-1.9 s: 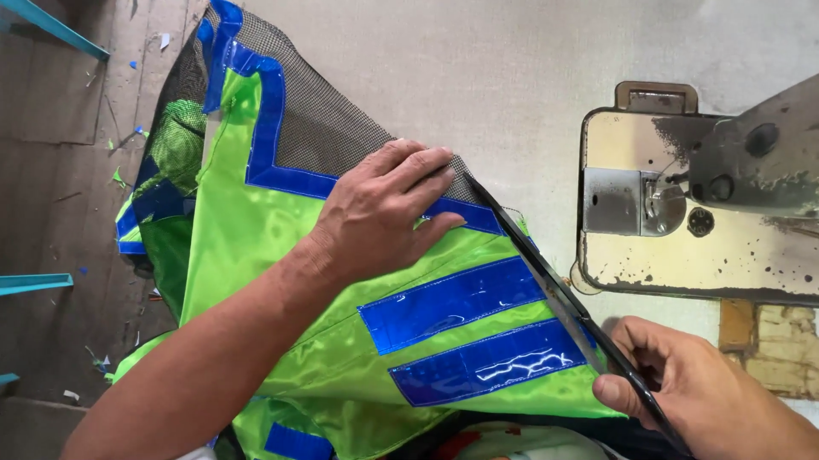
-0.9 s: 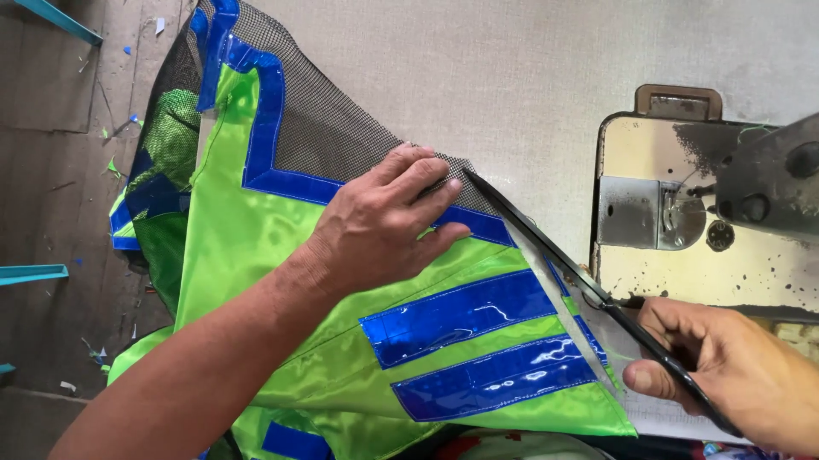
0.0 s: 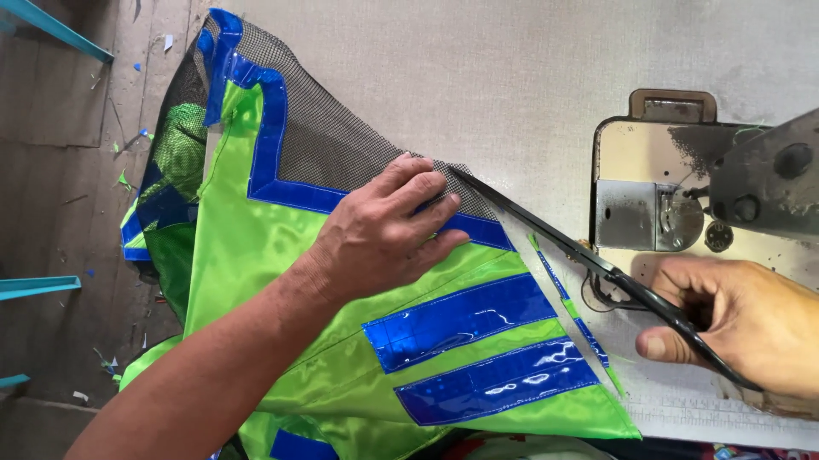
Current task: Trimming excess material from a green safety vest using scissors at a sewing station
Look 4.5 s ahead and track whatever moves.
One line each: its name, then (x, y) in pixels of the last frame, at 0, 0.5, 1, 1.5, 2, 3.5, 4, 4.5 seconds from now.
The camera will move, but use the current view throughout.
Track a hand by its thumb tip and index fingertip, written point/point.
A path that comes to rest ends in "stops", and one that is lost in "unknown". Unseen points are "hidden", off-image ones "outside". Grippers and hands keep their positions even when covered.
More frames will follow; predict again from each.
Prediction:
black tailor's scissors: (612, 275) (599, 260) (592, 250) (585, 244) (673, 352) hidden hidden hidden
green safety vest with blue stripes and black mesh: (335, 286) (339, 283) (341, 282) (343, 292) (363, 285) (378, 367) (350, 299) (353, 294)
thin green and blue fabric strip: (561, 291) (561, 291) (561, 291) (561, 291) (497, 142) hidden hidden hidden
left hand: (476, 234)/(457, 201) (476, 234)/(458, 210) (477, 234)/(462, 210) (472, 235)/(464, 212) (409, 157)/(430, 105) (410, 185)/(392, 104) (245, 265)/(210, 226) (231, 205)/(164, 209)
right hand: (634, 342)/(695, 323) (618, 328)/(684, 309) (616, 320)/(678, 295) (603, 312)/(667, 300) (736, 447)/(730, 440) (597, 348)/(586, 285) (499, 347)/(522, 267) (498, 331)/(523, 253)

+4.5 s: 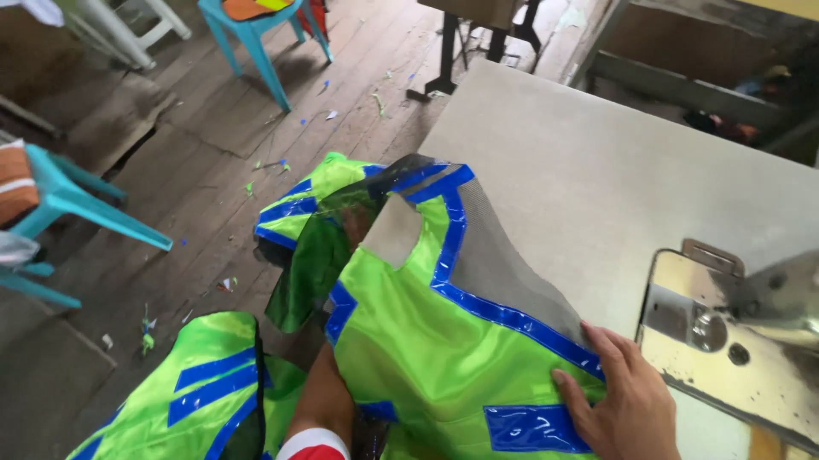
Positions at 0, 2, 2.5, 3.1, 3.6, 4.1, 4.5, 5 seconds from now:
green safety vest with blue stripes and black mesh: (435, 319) outside (560, 371) (492, 354) (568, 395) (558, 373) (538, 367) (518, 379)
left hand: (359, 230)/(318, 214) outside (521, 164)/(571, 160) (606, 329)/(625, 281) (635, 375)/(641, 315) (623, 389)/(637, 329) (616, 380)/(644, 331) (607, 434)/(617, 369)
right hand: (554, 375)/(587, 324) outside unknown

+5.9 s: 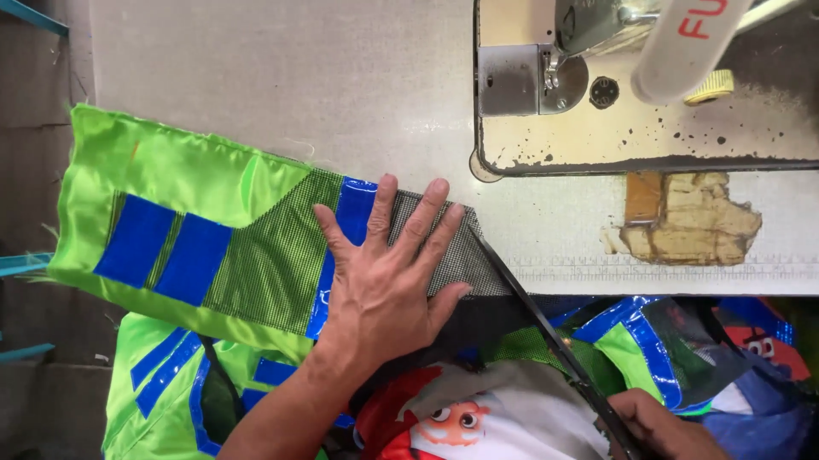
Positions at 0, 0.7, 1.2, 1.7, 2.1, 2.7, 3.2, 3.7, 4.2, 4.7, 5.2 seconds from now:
black tailor's scissors: (563, 355) (555, 365) (568, 353) (582, 340) (594, 329) (601, 320) (613, 318) (609, 311) (581, 303) (582, 308) (582, 313)
green safety vest with blue stripes and black mesh: (326, 262) (320, 256) (317, 256) (319, 257) (313, 268) (311, 269) (311, 270) (314, 276) (310, 279) (289, 277) (314, 291)
left hand: (470, 287)/(461, 206) (469, 285)/(460, 208) (471, 286)/(448, 208) (464, 288)/(445, 222) (461, 297)/(444, 240) (459, 303)/(447, 248) (458, 303)/(447, 250) (455, 310)/(449, 260) (454, 313)/(452, 268) (340, 233)/(276, 173) (383, 268)/(321, 196)
right hand: outside/(597, 425) outside/(593, 450) unknown

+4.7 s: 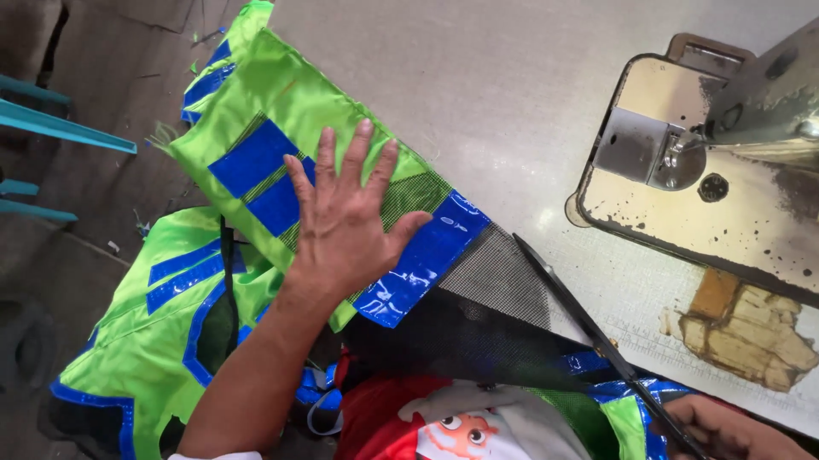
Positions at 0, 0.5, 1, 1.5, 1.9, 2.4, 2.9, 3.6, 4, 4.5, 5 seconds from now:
black tailor's scissors: (618, 373) (616, 376) (616, 382) (612, 380) (611, 378) (606, 370) (598, 372) (587, 367) (581, 352) (570, 338) (563, 337)
green safety vest with blue stripes and black mesh: (371, 236) (387, 258) (387, 263) (388, 263) (385, 264) (390, 272) (387, 270) (382, 260) stops
left hand: (432, 216)/(398, 142) (454, 261)/(429, 177) (465, 269)/(434, 183) (476, 278)/(436, 182) (477, 282)/(436, 183) (481, 295)/(445, 193) (484, 297)/(446, 195) (484, 297)/(444, 192) (484, 299)/(440, 190) (484, 294)/(433, 189) (434, 226)/(388, 136)

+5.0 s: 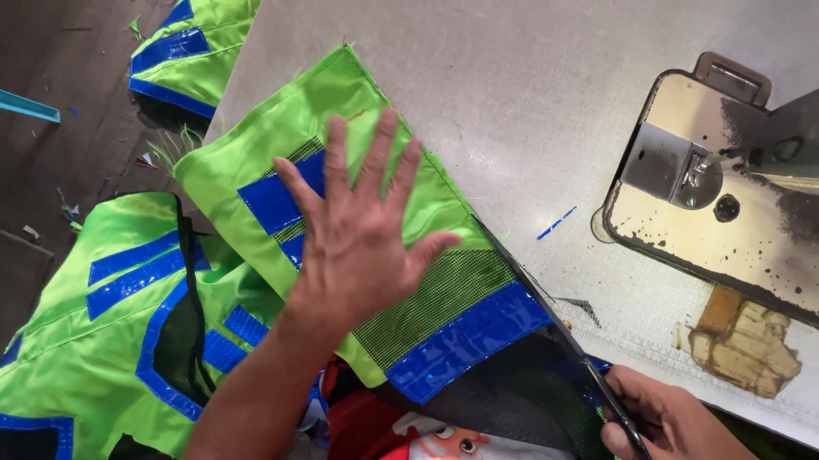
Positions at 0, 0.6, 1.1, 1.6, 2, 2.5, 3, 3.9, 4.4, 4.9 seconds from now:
black tailor's scissors: (572, 348) (568, 340) (573, 362) (576, 361) (570, 353) (570, 352) (562, 337) (556, 330) (546, 320) (543, 319)
green safety vest with blue stripes and black mesh: (409, 275) (408, 274) (421, 316) (419, 311) (418, 304) (419, 302) (416, 303) (410, 302) stops
left hand: (463, 240)/(417, 137) (463, 237)/(410, 125) (485, 280)/(437, 169) (449, 219)/(398, 122) (456, 222)/(400, 123) stops
right hand: (589, 422)/(605, 426) (580, 408)/(571, 405) (593, 440)/(602, 434) (605, 450)/(610, 443) (590, 440)/(599, 433) (586, 439)/(604, 439) (582, 423)/(597, 422) (569, 410)/(583, 411) (556, 393)/(569, 397) (542, 378)/(547, 385)

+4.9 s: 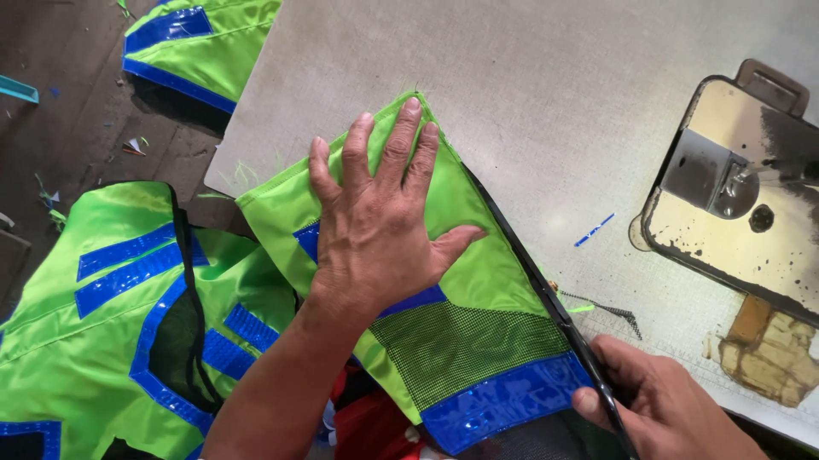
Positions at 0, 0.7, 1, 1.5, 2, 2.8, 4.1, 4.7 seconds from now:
black tailor's scissors: (569, 330) (572, 381) (571, 383) (560, 378) (559, 374) (557, 358) (574, 322) (604, 299)
green safety vest with blue stripes and black mesh: (438, 317) (454, 368) (452, 365) (452, 353) (450, 345) stops
left hand: (485, 235)/(433, 126) (494, 296)/(475, 206) (489, 284)/(475, 207) (491, 286)/(473, 205) (490, 290)/(470, 208) (491, 291)/(469, 211) (489, 292)/(470, 212) (483, 298)/(470, 222)
right hand: (571, 391)/(572, 397) outside outside outside outside/(574, 455) (567, 456)/(584, 453) (603, 421)/(631, 427) (647, 373)/(685, 384)

